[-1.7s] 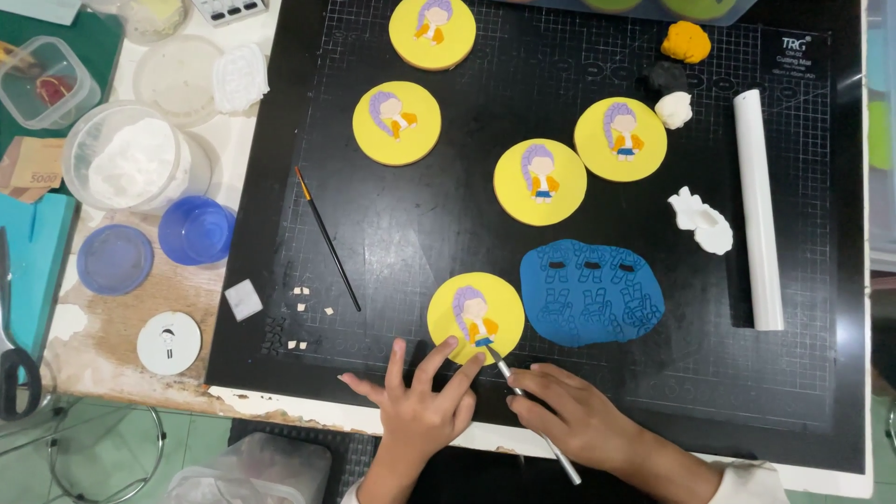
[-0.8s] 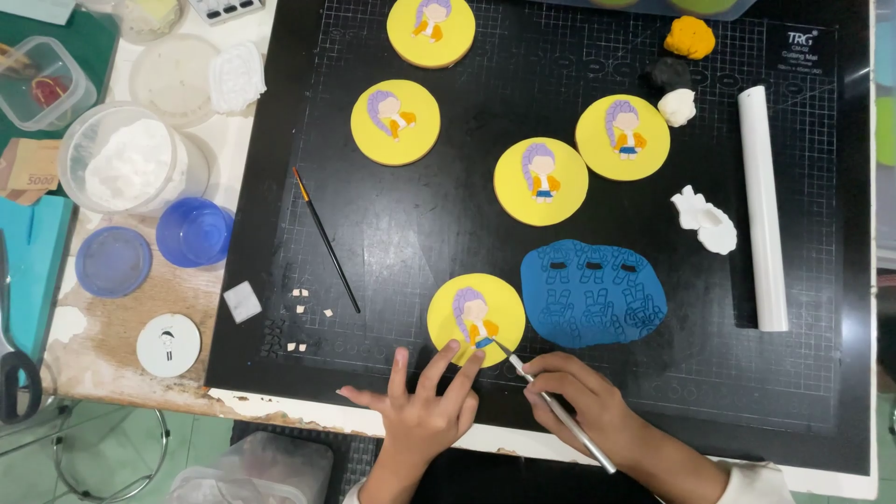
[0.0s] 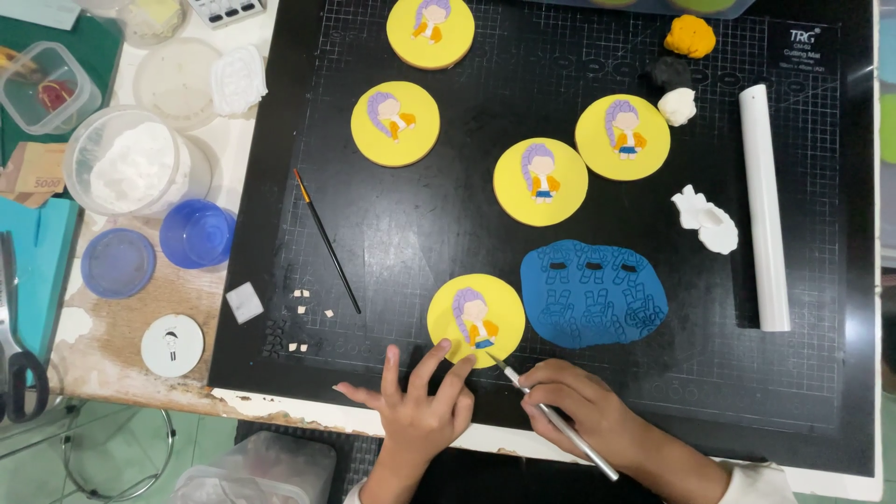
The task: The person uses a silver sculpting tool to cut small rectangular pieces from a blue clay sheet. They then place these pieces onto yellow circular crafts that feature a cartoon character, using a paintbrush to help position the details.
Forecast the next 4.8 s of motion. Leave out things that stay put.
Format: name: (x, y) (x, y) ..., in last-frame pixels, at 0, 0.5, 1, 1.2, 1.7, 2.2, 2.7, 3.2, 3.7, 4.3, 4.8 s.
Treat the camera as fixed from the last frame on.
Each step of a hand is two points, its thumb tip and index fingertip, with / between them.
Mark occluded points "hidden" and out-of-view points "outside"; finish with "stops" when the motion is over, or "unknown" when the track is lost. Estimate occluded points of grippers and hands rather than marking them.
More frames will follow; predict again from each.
silver craft knife: (553, 416) (540, 416) (536, 413) (535, 412) (568, 418) (556, 410) (552, 409) (553, 405) (562, 402) (578, 325) (572, 321)
left hand: (455, 382)/(469, 361) (465, 379)/(485, 345) (462, 380)/(478, 348) (463, 380)/(475, 345) (464, 379)/(483, 344) stops
right hand: (528, 410)/(528, 403) (521, 407)/(517, 400) (518, 409)/(511, 394) (515, 408)/(511, 395) (535, 411)/(538, 399) (529, 404)/(527, 389) (525, 401)/(524, 389) (528, 398)/(523, 385) (536, 390)/(531, 382) (549, 335)/(549, 320) (528, 335)/(550, 315)

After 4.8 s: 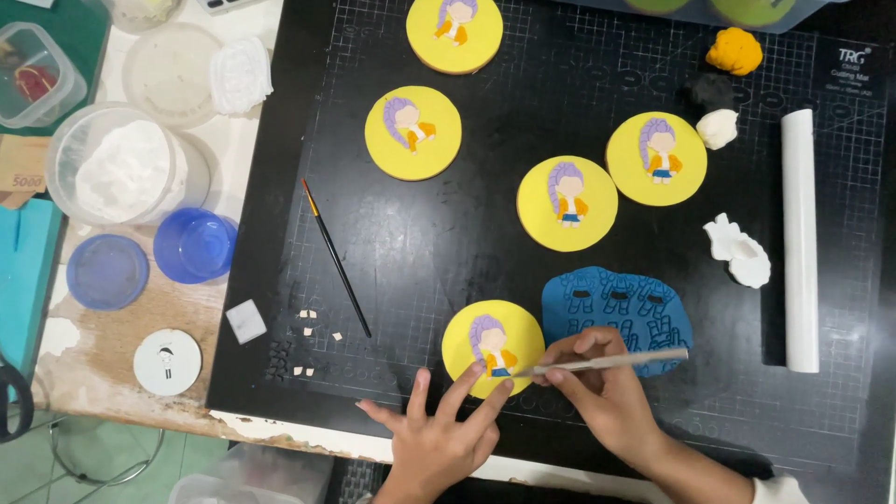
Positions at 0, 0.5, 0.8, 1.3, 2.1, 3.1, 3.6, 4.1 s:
silver craft knife: (599, 363) (600, 367) (600, 370) (599, 371) (599, 370) (596, 364) (606, 372) (613, 410)
right hand: (551, 373)/(575, 353) (555, 373)/(580, 363) (553, 374)/(578, 364) (553, 375)/(579, 366) (553, 374)/(579, 365) (550, 370)/(570, 356) (555, 376)/(573, 357) (576, 394)/(560, 372)

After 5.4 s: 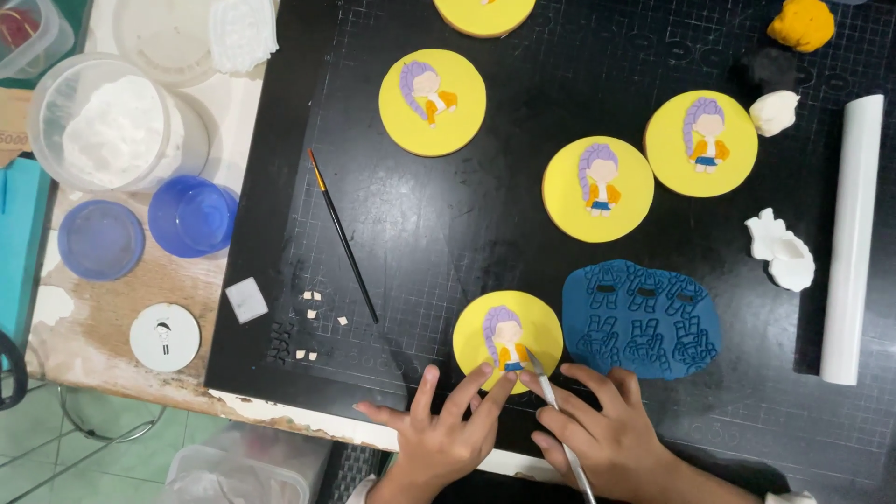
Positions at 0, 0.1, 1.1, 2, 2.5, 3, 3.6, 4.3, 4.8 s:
silver craft knife: (563, 430) (564, 431) (569, 425) (560, 421) (573, 418) (594, 435) (608, 503) (565, 496) (561, 494)
yellow disc with cartoon girl: (508, 342) (508, 342) (508, 342) (508, 342) (508, 342) (498, 350) (491, 359) stops
left hand: (488, 395)/(512, 377) (489, 395)/(512, 377) (484, 412)/(511, 375) (479, 412)/(497, 384) (483, 411)/(512, 394) (482, 413)/(504, 393) (519, 413)/(479, 342) (503, 436)/(496, 416) (506, 439)/(498, 414)
right hand: (536, 430)/(547, 418) (537, 432)/(549, 420) (540, 421)/(552, 406) (535, 418)/(542, 405) (547, 412)/(552, 401) (566, 418)/(553, 396) (570, 474)/(580, 475) (531, 457)/(540, 477) (530, 460)/(538, 476)

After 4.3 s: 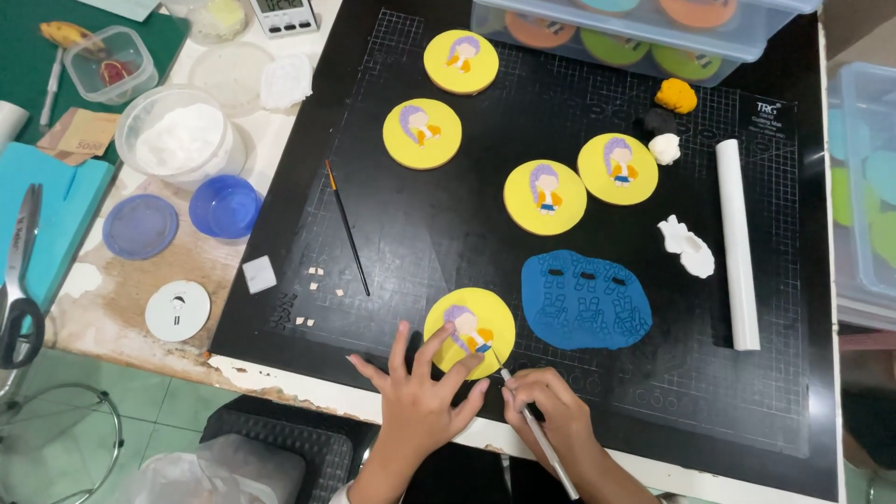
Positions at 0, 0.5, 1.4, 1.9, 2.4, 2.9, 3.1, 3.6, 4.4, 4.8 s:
silver craft knife: (535, 426) (531, 421) (566, 448) (557, 465) (506, 401) (506, 397) (570, 387) (463, 248) (455, 215) (452, 200)
thin black paintbrush: (347, 227) (347, 227) (347, 227) (347, 227) (347, 227) (347, 227) (347, 227) (347, 227) (357, 225) (534, 331)
left hand: (482, 380)/(475, 362) (484, 381)/(478, 360) (490, 422)/(491, 417) (481, 442)/(467, 435) (408, 413)/(386, 418) (374, 392)/(358, 409) (411, 383)/(397, 391) (498, 376)/(463, 318) (459, 390)/(453, 351) (458, 384)/(447, 353)
right hand: (506, 395)/(513, 409) (505, 397)/(511, 407) (520, 445)/(536, 449) (533, 461)/(534, 462) (487, 405)/(481, 376) (489, 402)/(482, 370) (546, 386)/(545, 360) (479, 244)/(449, 242) (348, 218)/(354, 224) (461, 312)/(477, 325)

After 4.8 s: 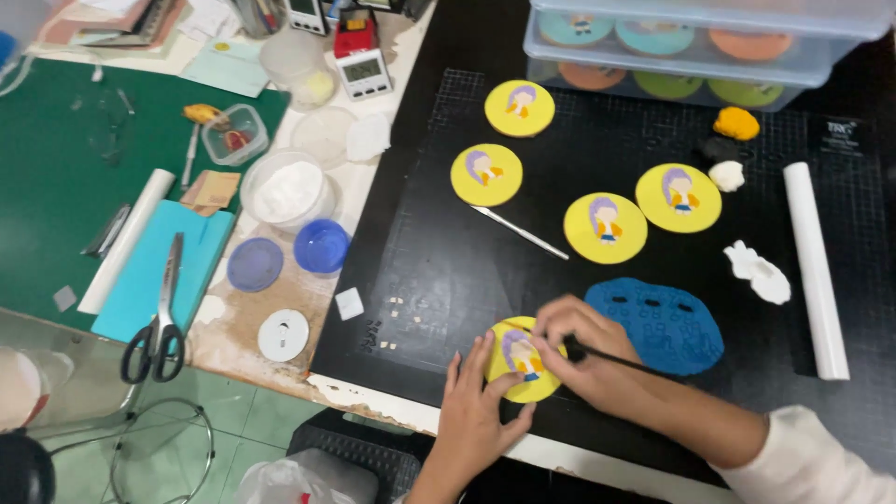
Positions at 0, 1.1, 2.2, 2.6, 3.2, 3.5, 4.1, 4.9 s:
thin black paintbrush: (605, 357) (589, 459) (592, 450) (588, 453) (646, 448) (579, 321) (444, 258) (448, 259)
left hand: (531, 406)/(520, 377) (536, 408)/(510, 380) (540, 409)/(512, 386) (539, 408)/(510, 382) (544, 412)/(515, 379) (522, 418)/(501, 389) (511, 424)/(496, 400) (512, 428)/(500, 404)
right hand: (537, 339)/(552, 351) (555, 437)/(553, 418) (562, 437)/(578, 439) (558, 443)/(569, 441) (613, 431)/(618, 425) (534, 333)/(523, 291) (435, 294)/(436, 288) (426, 324)/(423, 320)

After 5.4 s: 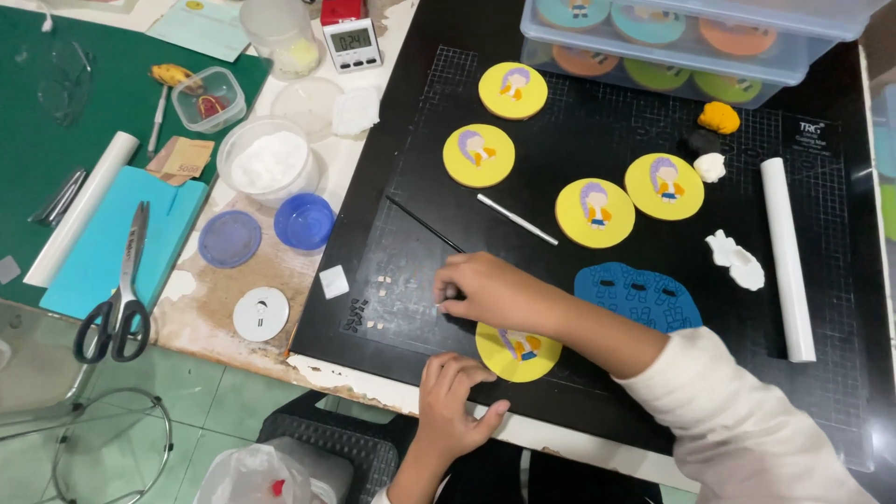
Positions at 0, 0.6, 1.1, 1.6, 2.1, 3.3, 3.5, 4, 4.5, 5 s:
tiny beige clay piece: (438, 307) (541, 371) (543, 361) (539, 372) (533, 377) (531, 367) (532, 368) (545, 365) (539, 356) (539, 356)
right hand: (441, 307)/(442, 306) (544, 383)/(541, 371) (557, 370)/(543, 357) (567, 383)/(543, 373) (546, 387)/(538, 376) (541, 383)/(535, 361) (541, 381)/(537, 364) (551, 372)/(549, 357) (554, 371)/(556, 356) (557, 373)/(558, 360)

